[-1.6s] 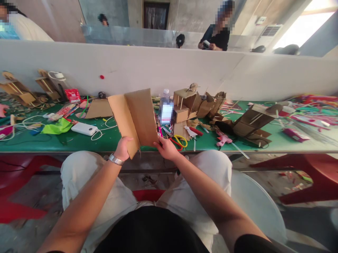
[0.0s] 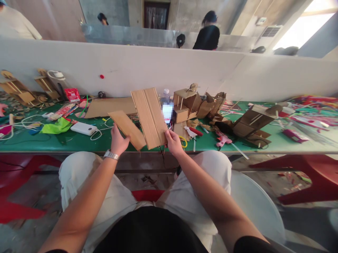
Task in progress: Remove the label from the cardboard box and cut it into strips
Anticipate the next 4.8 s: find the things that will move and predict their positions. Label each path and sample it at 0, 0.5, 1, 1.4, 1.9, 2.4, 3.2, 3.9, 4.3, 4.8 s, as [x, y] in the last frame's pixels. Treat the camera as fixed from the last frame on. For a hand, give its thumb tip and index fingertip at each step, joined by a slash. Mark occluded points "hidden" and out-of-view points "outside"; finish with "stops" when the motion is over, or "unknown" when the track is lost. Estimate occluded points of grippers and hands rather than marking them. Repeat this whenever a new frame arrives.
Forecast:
creased cardboard panel: [150, 118] [141, 124] [143, 124] [140, 132] [160, 136] [140, 117] [133, 111] [128, 103] [131, 106] [132, 109]
plain cardboard panel: [138, 138] [146, 146] stops
red and yellow scissors: [181, 141] [181, 141] [181, 141] [181, 141] [181, 141] [181, 141] [176, 139] [157, 141] [155, 140] [156, 138]
right hand: [165, 130]/[163, 136] [159, 135]/[164, 141] [161, 133]/[163, 140] [164, 138]/[169, 142] [183, 124]/[182, 123] [174, 139]/[174, 133] [174, 140]/[177, 136] [153, 143]/[154, 135] [153, 143]/[155, 134] [154, 143]/[155, 132]

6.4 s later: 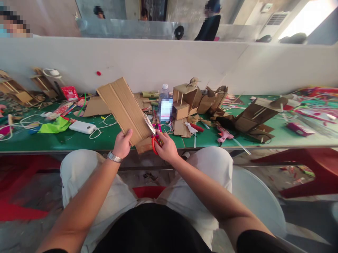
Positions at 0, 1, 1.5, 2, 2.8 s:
creased cardboard panel: [126, 112] [129, 114] [132, 115] [133, 115] [137, 118]
left hand: [132, 130]/[134, 127] [135, 131]/[137, 129] [136, 132]/[138, 130] [138, 133]/[140, 130] [143, 138]/[145, 136]

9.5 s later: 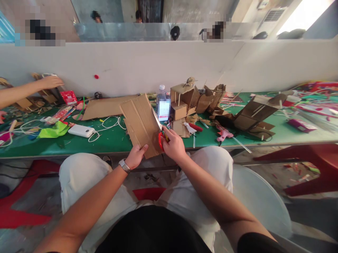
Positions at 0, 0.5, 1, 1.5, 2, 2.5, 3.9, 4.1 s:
creased cardboard panel: [143, 126] [141, 144] [139, 142] [137, 140] [142, 144] [137, 140] [140, 141] [141, 143]
red and yellow scissors: [161, 131] [154, 137] [152, 139] [152, 138] [154, 138] stops
left hand: [148, 144]/[152, 141] [132, 133]/[136, 132] unknown
right hand: [162, 137]/[160, 126] [157, 142]/[154, 132] [153, 145]/[151, 134] [154, 144]/[151, 134] [153, 143]/[153, 132] [154, 144]/[153, 132] [154, 143]/[153, 132] [155, 141]/[154, 132]

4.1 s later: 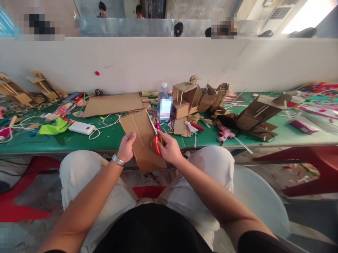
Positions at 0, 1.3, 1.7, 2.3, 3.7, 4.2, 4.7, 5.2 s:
creased cardboard panel: [143, 141] [108, 139] [125, 133] [120, 130] [128, 135] [121, 132] [119, 133] [119, 134]
plain cardboard panel: hidden [129, 141] [129, 141] [131, 126] [132, 119] [131, 116] [120, 120] [118, 122]
red and yellow scissors: [157, 136] [178, 133] [169, 135] stops
left hand: [136, 133]/[138, 132] [111, 124]/[116, 129] [112, 124]/[115, 123] [104, 125]/[106, 123] [117, 124]/[118, 124] [112, 124]/[110, 125] [114, 129]/[115, 126] [113, 129]/[115, 126]
right hand: [157, 140]/[155, 130] [180, 134]/[182, 129] [158, 134]/[157, 131] [147, 143]/[142, 137] [160, 139]/[158, 132] [162, 135]/[161, 129] [154, 142]/[154, 135] [153, 143]/[153, 135]

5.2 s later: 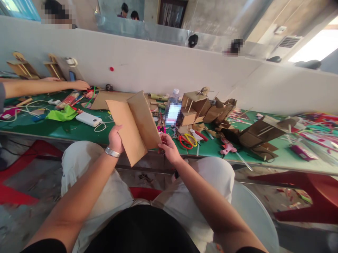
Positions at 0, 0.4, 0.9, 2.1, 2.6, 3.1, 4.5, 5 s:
creased cardboard panel: [127, 131] [134, 135] [141, 131] [148, 152] [148, 151] [148, 151] [136, 120] [136, 126]
plain cardboard panel: [144, 120] [150, 109] [151, 161] [167, 151] [167, 151] [169, 150] [169, 117] [159, 123]
left hand: [122, 126]/[124, 122] [124, 124]/[130, 122] [135, 129]/[146, 132] [146, 140]/[158, 143] [147, 144]/[157, 141] [147, 147]/[157, 142] [139, 137]/[143, 117] [144, 142]/[145, 128]
right hand: [159, 145]/[159, 138] [170, 135]/[172, 132] [169, 136]/[170, 134] [171, 134]/[180, 124] [171, 134]/[181, 125] [171, 135]/[181, 126] [158, 125]/[167, 114] [153, 135]/[156, 127]

